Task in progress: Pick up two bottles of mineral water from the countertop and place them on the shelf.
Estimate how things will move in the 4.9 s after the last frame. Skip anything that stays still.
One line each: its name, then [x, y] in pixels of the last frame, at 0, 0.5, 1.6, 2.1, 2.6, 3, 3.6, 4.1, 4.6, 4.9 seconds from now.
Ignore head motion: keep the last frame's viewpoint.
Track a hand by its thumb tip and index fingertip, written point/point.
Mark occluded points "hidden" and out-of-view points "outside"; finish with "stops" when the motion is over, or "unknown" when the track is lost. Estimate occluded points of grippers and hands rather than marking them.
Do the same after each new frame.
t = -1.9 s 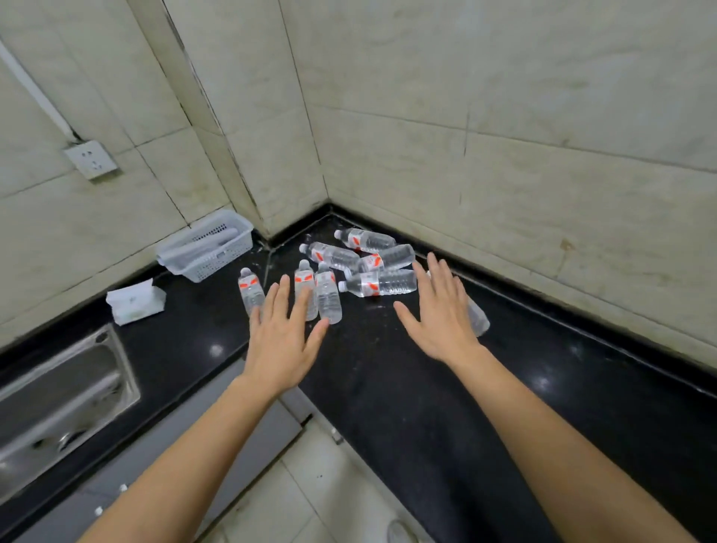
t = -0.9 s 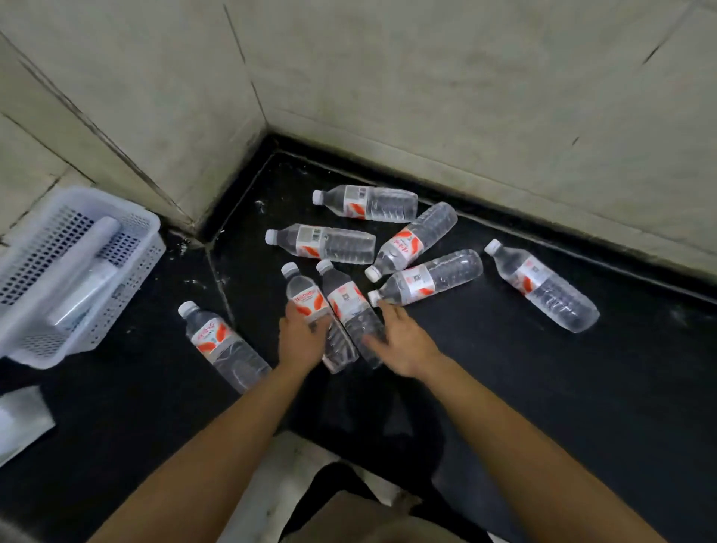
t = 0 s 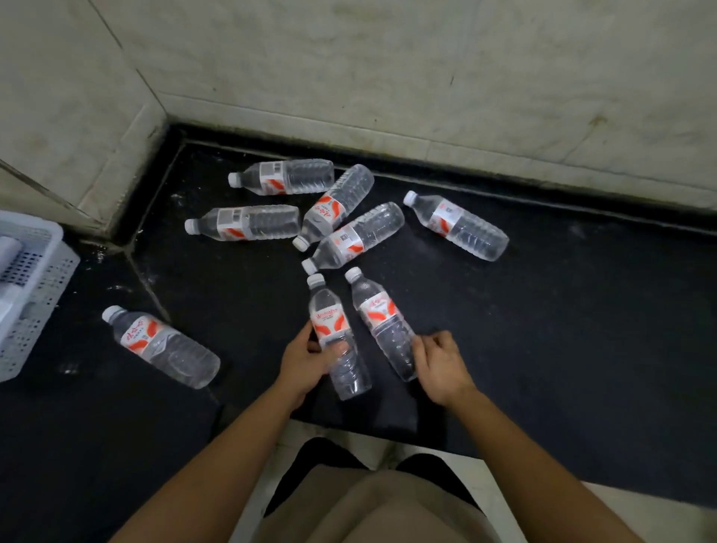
clear water bottle with white cap: [337, 338] [340, 342] [346, 323] outside hidden hidden outside outside outside outside
clear water bottle with white cap: [384, 325] [417, 310] [440, 358] outside hidden hidden outside outside outside outside
left hand: [347, 347]/[331, 319] [322, 359]/[318, 336] [356, 332]/[356, 314] outside unknown
right hand: [416, 342]/[419, 343] [413, 357]/[442, 332] [415, 368]/[449, 344] outside unknown

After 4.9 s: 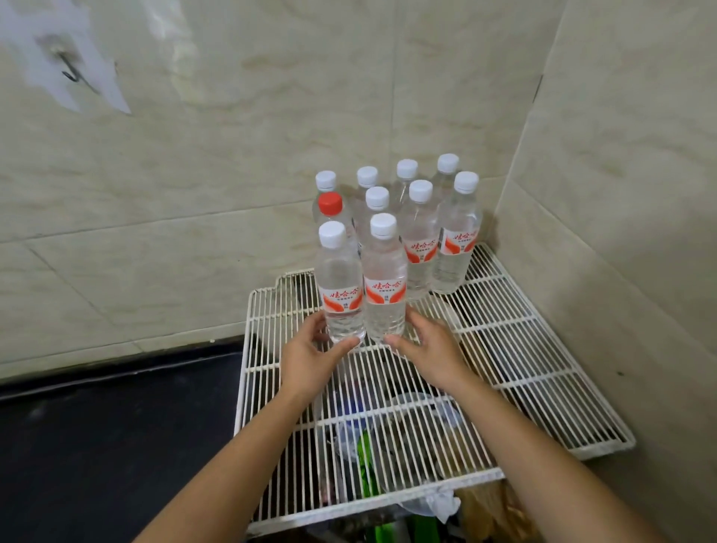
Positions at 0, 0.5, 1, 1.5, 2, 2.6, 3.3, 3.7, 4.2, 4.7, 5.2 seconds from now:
left hand: [358, 339]/[332, 313] [359, 329]/[334, 304] [223, 330]/[185, 294] outside outside outside outside outside outside outside outside
right hand: [378, 334]/[391, 304] [385, 328]/[405, 297] [356, 294]/[383, 245] outside/[2, 381] outside outside outside outside outside outside outside

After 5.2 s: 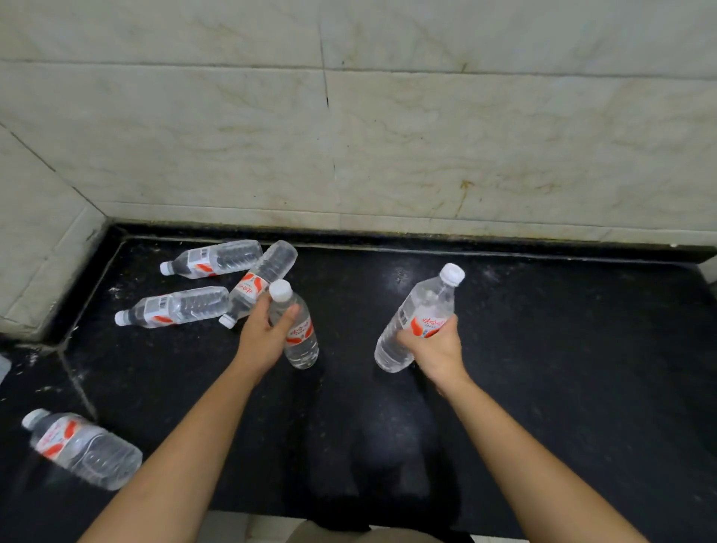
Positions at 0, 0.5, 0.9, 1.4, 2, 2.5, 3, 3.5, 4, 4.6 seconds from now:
clear water bottle with white cap: [294, 328] [292, 333] [402, 356] outside hidden hidden outside outside outside outside
clear water bottle with white cap: [418, 321] [406, 355] [478, 386] outside hidden hidden outside outside outside outside
left hand: [296, 308]/[287, 293] [297, 311]/[293, 300] [401, 300]/[411, 312] outside unknown
right hand: [396, 338]/[421, 317] [381, 371]/[408, 345] [453, 375]/[478, 351] outside unknown

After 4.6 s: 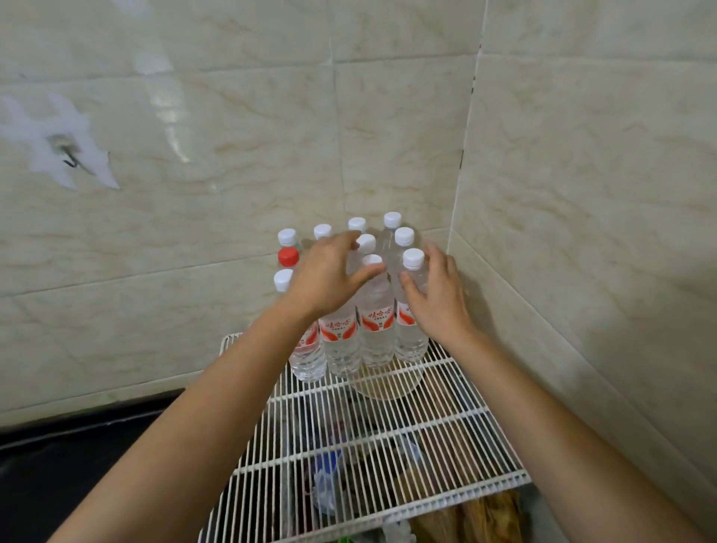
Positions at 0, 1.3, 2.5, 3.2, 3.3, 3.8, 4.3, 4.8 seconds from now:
right hand: [404, 269]/[424, 242] outside outside outside outside outside outside outside

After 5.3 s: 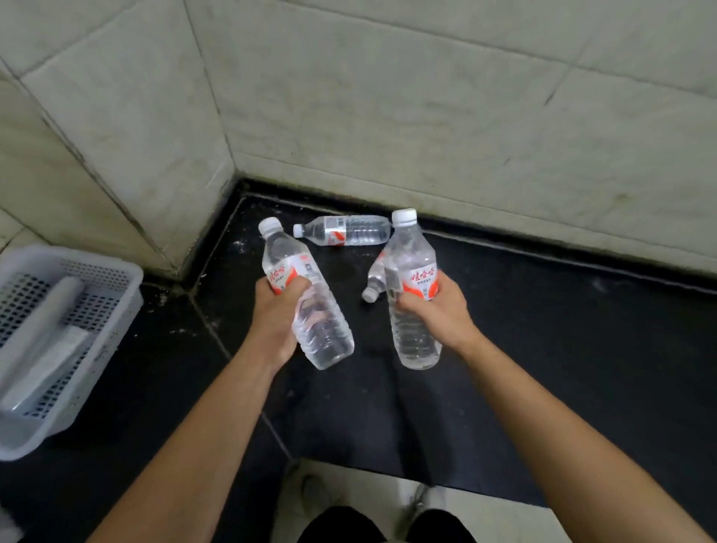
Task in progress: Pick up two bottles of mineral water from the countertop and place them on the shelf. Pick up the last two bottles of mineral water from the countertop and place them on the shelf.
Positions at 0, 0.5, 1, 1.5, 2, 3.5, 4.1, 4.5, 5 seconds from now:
clear water bottle with white cap: [307, 297] [645, 308] outside outside outside outside outside outside hidden
clear water bottle with white cap: [412, 293] outside outside outside outside outside outside hidden hidden
left hand: [314, 284]/[300, 278] outside/[653, 247] outside outside outside outside outside outside outside
right hand: [392, 303]/[402, 289] outside unknown

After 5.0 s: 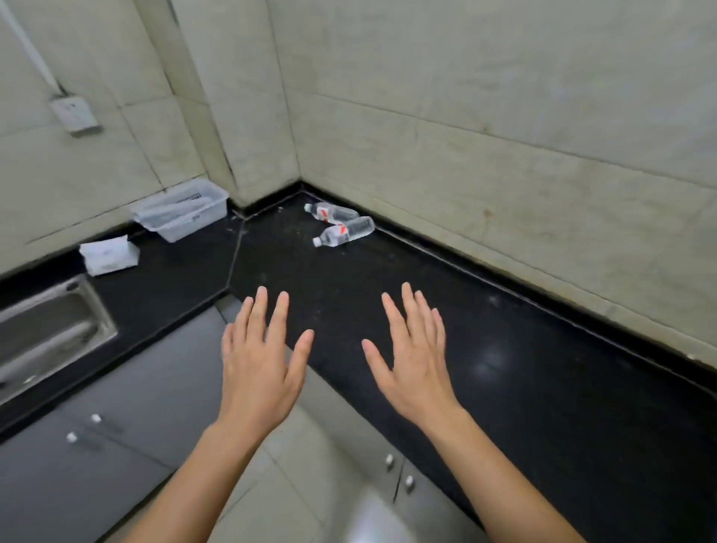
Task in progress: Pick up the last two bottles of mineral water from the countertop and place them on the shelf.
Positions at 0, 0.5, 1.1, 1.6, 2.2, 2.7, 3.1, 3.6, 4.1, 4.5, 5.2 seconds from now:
clear water bottle with white cap: [333, 213] [333, 213] [333, 213] [331, 214] [331, 206] [302, 211] [308, 223] [303, 243] [329, 274] [375, 382] outside
clear water bottle with white cap: [345, 232] [345, 232] [345, 232] [344, 234] [348, 228] [331, 251] [324, 248] [324, 272] [332, 302] [386, 478] outside
left hand: [304, 334]/[281, 298] [284, 253]/[273, 238] [301, 213]/[290, 213] [316, 220]/[323, 198] [315, 208]/[317, 196] [309, 196]/[307, 194] [312, 212]/[312, 206] [319, 211]/[319, 222] [354, 234]/[357, 259] [410, 338]/[415, 359] outside
right hand: [368, 339]/[388, 294] [323, 265]/[338, 240] [332, 235]/[340, 212] [342, 237]/[331, 214] [336, 225]/[351, 214] [314, 239]/[340, 233] [304, 238]/[330, 233] [329, 236]/[340, 254] [351, 259]/[360, 280] [416, 435]/[431, 451] unknown

